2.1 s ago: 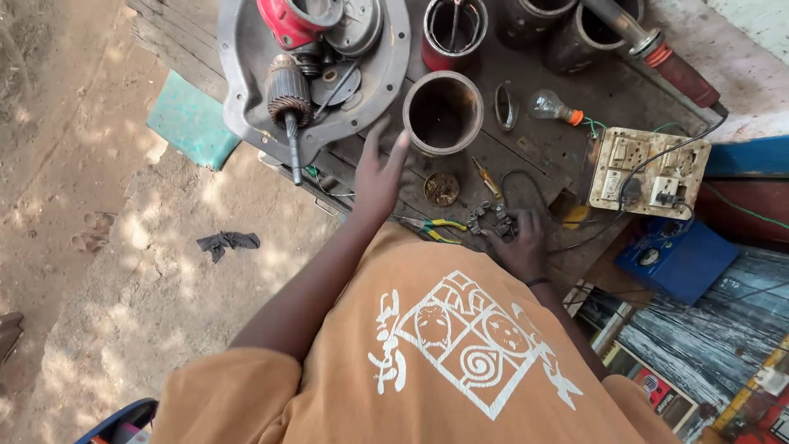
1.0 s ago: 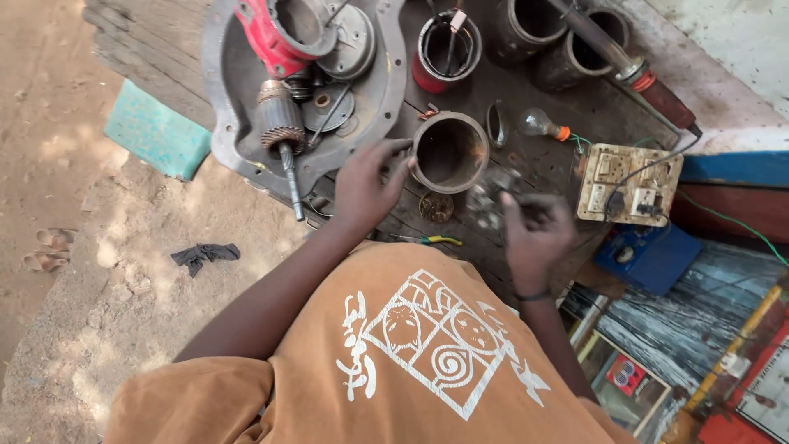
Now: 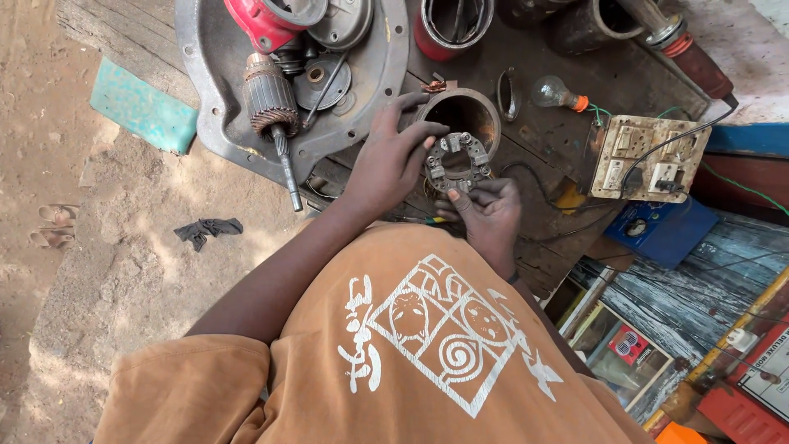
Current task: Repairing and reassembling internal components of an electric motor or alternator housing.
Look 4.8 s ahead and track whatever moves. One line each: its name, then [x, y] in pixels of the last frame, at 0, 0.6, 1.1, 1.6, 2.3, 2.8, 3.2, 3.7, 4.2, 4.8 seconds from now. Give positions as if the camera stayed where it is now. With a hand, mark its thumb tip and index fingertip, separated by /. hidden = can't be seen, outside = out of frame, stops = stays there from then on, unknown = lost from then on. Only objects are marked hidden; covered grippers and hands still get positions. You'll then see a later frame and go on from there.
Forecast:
metal brush holder ring: [457, 164] [445, 172] [444, 164] [439, 166] [445, 166] [437, 163] [437, 158] [441, 158] [441, 159] [431, 157]
left hand: [429, 146]/[445, 128] [433, 153]/[449, 133] [429, 143]/[434, 123] [419, 166]/[408, 140] [425, 168]/[412, 134] [411, 181]/[404, 141] [412, 172]/[401, 133] [415, 171]/[407, 135] [417, 173]/[408, 137] [409, 170]/[396, 137]
right hand: [455, 191]/[480, 179] [468, 187]/[457, 187] [455, 189]/[445, 182] [450, 189]/[437, 184] [460, 181]/[452, 191] [453, 183]/[439, 189] [457, 177]/[445, 182] [468, 175]/[454, 183] [468, 177]/[452, 187] [666, 84]/[700, 45]

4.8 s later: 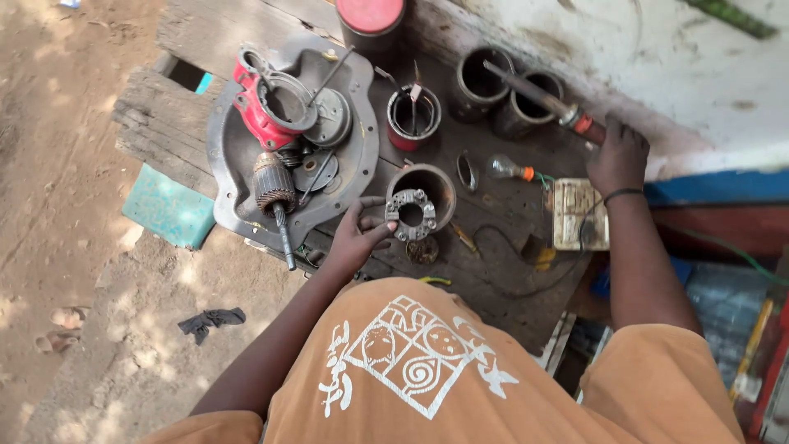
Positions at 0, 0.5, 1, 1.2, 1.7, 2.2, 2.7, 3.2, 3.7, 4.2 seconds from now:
metal brush holder ring: [411, 215] [410, 213] [411, 214] [409, 211] [405, 211] [409, 215] [410, 215] [408, 214] [410, 222] [413, 255]
narrow dark cylindrical motor housing: [529, 105] [529, 105] [529, 105] [529, 105] [529, 105] [529, 105] [542, 103] [607, 148] [572, 295] [500, 288]
red-handled soldering iron: [576, 120] [534, 138] [505, 117] [499, 114] [506, 120] [506, 120] [506, 120] [506, 120] [506, 120] hidden
left hand: [392, 225]/[382, 202] [396, 223]/[393, 221] [396, 224]/[395, 228] [393, 222]/[397, 223] [389, 222]/[395, 220] [395, 224]/[402, 219] [394, 225]/[398, 224] [393, 224]/[393, 229] [395, 235]/[395, 238] [399, 267]/[394, 272]
right hand: [596, 147]/[610, 117] [539, 177]/[554, 165] [499, 152]/[519, 146] [514, 139]/[533, 122] [534, 145]/[554, 101] [536, 147]/[555, 103] [543, 131]/[542, 125] [627, 175]/[622, 177] [581, 312]/[580, 312] [502, 318]/[500, 312]

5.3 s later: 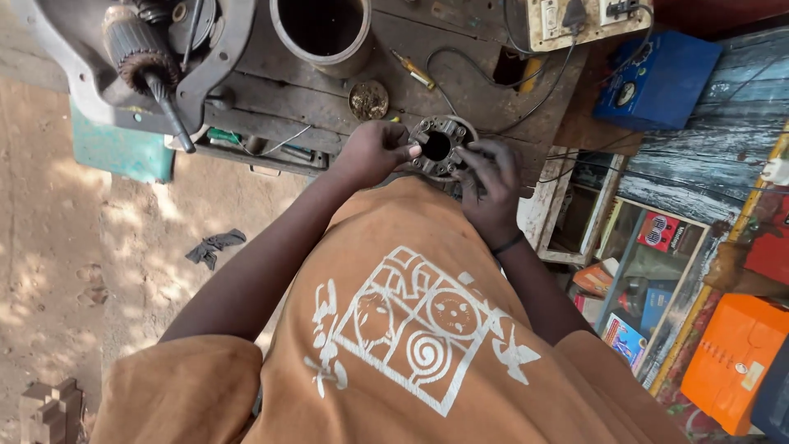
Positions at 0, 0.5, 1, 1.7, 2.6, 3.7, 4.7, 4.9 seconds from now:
metal brush holder ring: [438, 146] [439, 150] [435, 149] [434, 154] [443, 154] [435, 152] [440, 158] [447, 161]
left hand: [418, 151]/[393, 157] [425, 149]/[393, 155] [415, 149]/[413, 125] [404, 150]/[399, 146] [421, 161]/[412, 153] [412, 166]/[408, 150] [409, 163]/[404, 149] [413, 164]/[411, 150]
right hand: [462, 171]/[465, 149] [460, 173]/[461, 164] [459, 166]/[463, 156] [458, 171]/[460, 159] [475, 156]/[474, 143] [452, 142]/[454, 124] [455, 149]/[457, 135] [463, 155]/[467, 140]

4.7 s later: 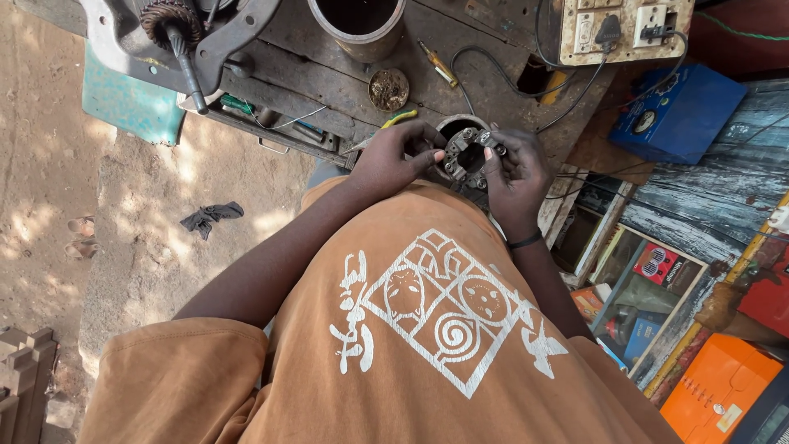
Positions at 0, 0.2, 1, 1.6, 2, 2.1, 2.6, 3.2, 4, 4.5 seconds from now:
metal brush holder ring: [472, 158] [479, 162] [485, 171] [474, 168] [477, 164] [480, 164] [475, 172] [469, 159] [481, 164] [482, 157]
narrow dark cylindrical motor housing: [462, 147] [462, 147] [467, 152] [463, 148] [456, 145] [445, 137] [302, 113] [259, 133] stops
long thin metal bolt: [212, 14] [212, 14] [212, 14] [212, 14] [212, 14] [212, 14] [212, 14] [212, 14] [212, 14] outside
left hand: [441, 158]/[437, 144] [444, 159]/[444, 146] [447, 152]/[441, 141] [443, 138]/[442, 118] [438, 140]/[426, 141] [427, 137]/[413, 139] [303, 130]/[314, 148] [301, 137]/[323, 143] [308, 124]/[306, 130] [235, 15]/[232, 8]
right hand: [489, 150]/[493, 137] [496, 158]/[502, 143] [494, 166]/[504, 151] [483, 172]/[500, 162] [492, 166]/[507, 155] [495, 163]/[510, 152] [494, 167]/[501, 162] [484, 156]/[493, 150] [494, 162]/[490, 166] [497, 163]/[497, 161]

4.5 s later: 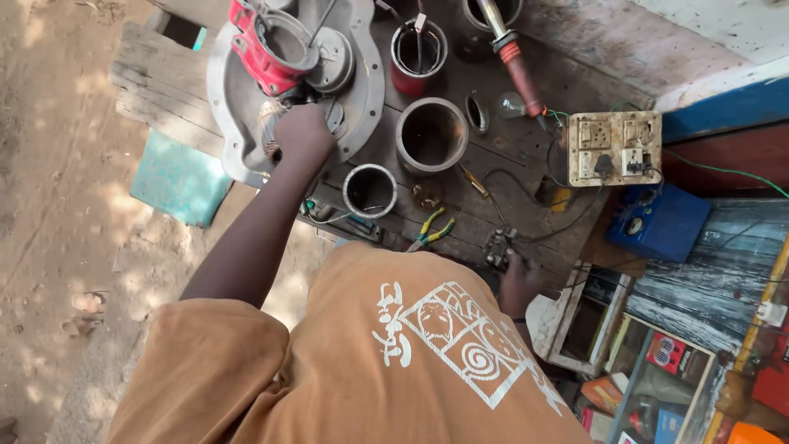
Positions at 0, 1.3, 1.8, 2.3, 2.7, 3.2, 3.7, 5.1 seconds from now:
metal brush holder ring: [499, 248] [442, 164] [443, 164] [449, 164] [449, 164] [451, 162] [444, 160] [434, 162]
long thin metal bolt: [330, 109] [421, 155] [423, 150] [427, 151] [429, 153] [430, 151] [427, 150] [433, 146]
left hand: [322, 134]/[319, 129] [410, 194]/[403, 182] [412, 193]/[404, 176] [412, 192]/[409, 176] [409, 192]/[409, 176] [409, 187]/[406, 175] [407, 187]/[406, 172] [397, 168]/[408, 154]
right hand: [512, 253]/[512, 251] [446, 155]/[443, 136] [448, 155]/[444, 134] [451, 156]/[453, 136] [450, 157]/[452, 140] [461, 150]/[464, 132] [441, 189]/[452, 133] [423, 193]/[448, 145]

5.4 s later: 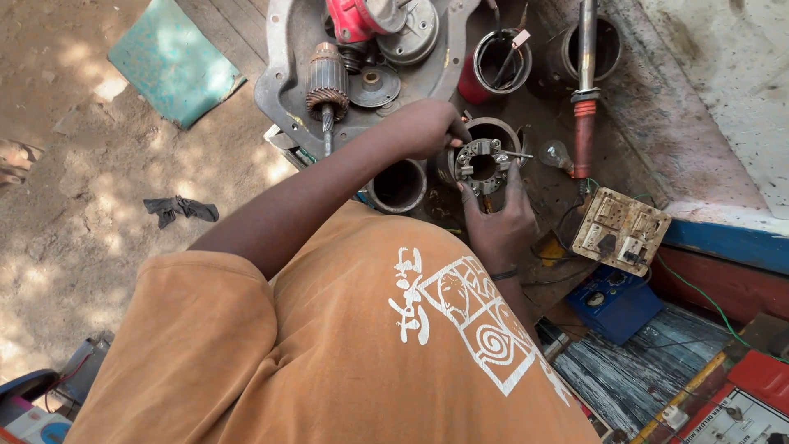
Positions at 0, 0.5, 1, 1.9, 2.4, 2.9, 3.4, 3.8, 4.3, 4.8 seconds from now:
small yellow screwdriver: [499, 216] [499, 216] [499, 216] [502, 230] [481, 209] [475, 201] [474, 207] [470, 207] [477, 208] [478, 212]
left hand: [456, 147]/[468, 141] [448, 132]/[456, 120] [454, 166]/[465, 144] [339, 166]/[345, 156] [442, 255]/[447, 238] [453, 236]/[459, 228] [427, 238]/[427, 199] [421, 240]/[426, 208] [420, 241]/[425, 198] [419, 238]/[430, 203]
right hand: [461, 188]/[517, 159] [466, 203]/[535, 173] [491, 255]/[495, 252] [486, 230]/[493, 225] [459, 207]/[466, 203] [452, 199]/[460, 195] [453, 203]/[457, 200] [451, 204]/[454, 205] [456, 205]/[453, 213] [457, 207]/[455, 212]

